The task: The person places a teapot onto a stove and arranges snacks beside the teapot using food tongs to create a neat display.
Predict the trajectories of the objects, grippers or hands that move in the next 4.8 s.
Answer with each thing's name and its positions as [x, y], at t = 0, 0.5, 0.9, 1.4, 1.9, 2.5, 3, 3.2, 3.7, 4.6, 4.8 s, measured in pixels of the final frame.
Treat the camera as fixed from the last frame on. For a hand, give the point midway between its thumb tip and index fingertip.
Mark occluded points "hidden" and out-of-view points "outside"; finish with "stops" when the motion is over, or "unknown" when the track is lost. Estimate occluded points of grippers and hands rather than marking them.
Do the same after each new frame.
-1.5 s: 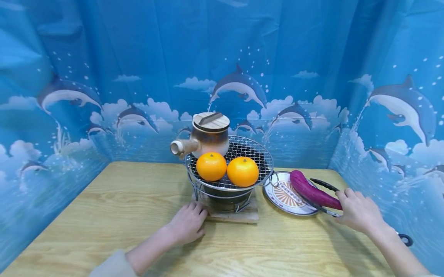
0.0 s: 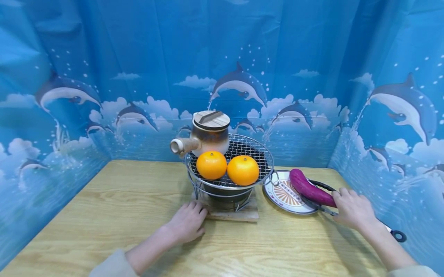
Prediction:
purple sweet potato: [312, 190] [311, 190] [310, 190] [309, 189] [308, 190] [305, 188] [304, 185] [304, 184] [302, 180] [299, 172] [298, 170]
black and steel food tongs: [334, 205] [332, 204] [332, 204] [332, 205] [332, 206] [329, 205] [328, 202] [328, 201] [326, 197] [323, 190] [322, 187]
right hand: [335, 209] [332, 210] [330, 211] [330, 211] [330, 211] [328, 209] [326, 207] [327, 206] [325, 202] [321, 193] [320, 191]

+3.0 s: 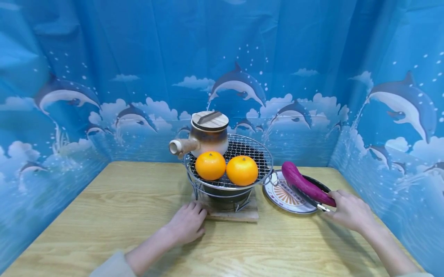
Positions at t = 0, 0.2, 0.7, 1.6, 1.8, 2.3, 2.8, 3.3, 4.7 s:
purple sweet potato: [304, 185] [303, 183] [302, 179] [299, 172] [298, 169] [298, 163] [296, 155] [293, 152] [281, 144]
black and steel food tongs: [328, 202] [328, 200] [326, 197] [323, 189] [322, 186] [323, 180] [321, 174] [318, 170] [306, 161]
right hand: [326, 207] [326, 205] [325, 202] [321, 192] [320, 190] [320, 183] [320, 176] [317, 174] [304, 164]

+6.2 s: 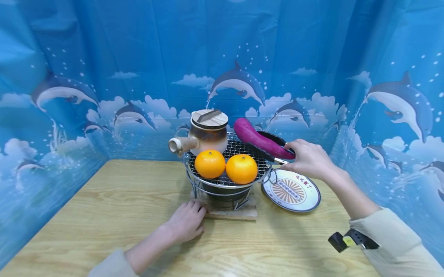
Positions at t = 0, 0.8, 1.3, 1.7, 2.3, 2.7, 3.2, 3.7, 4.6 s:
purple sweet potato: [259, 141] [249, 140] [247, 143] stops
black and steel food tongs: [284, 155] [273, 153] [271, 154] [269, 155] [267, 156] [267, 156] [270, 157] [275, 158] [293, 154]
right hand: [282, 158] [271, 156] [268, 158] [266, 158] [264, 160] [264, 160] [267, 160] [271, 162] [289, 155]

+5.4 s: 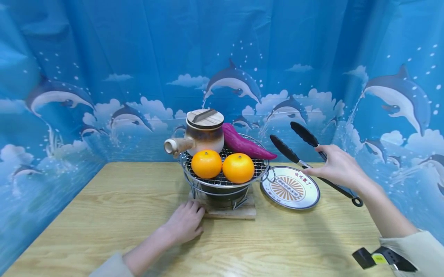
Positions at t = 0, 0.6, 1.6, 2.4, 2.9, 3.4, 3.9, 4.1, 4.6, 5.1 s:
black and steel food tongs: [312, 159] [325, 171] hidden [326, 204] [321, 210] [315, 220] [309, 227] [308, 228] [303, 232] [299, 231]
right hand: [308, 159] [320, 172] unknown

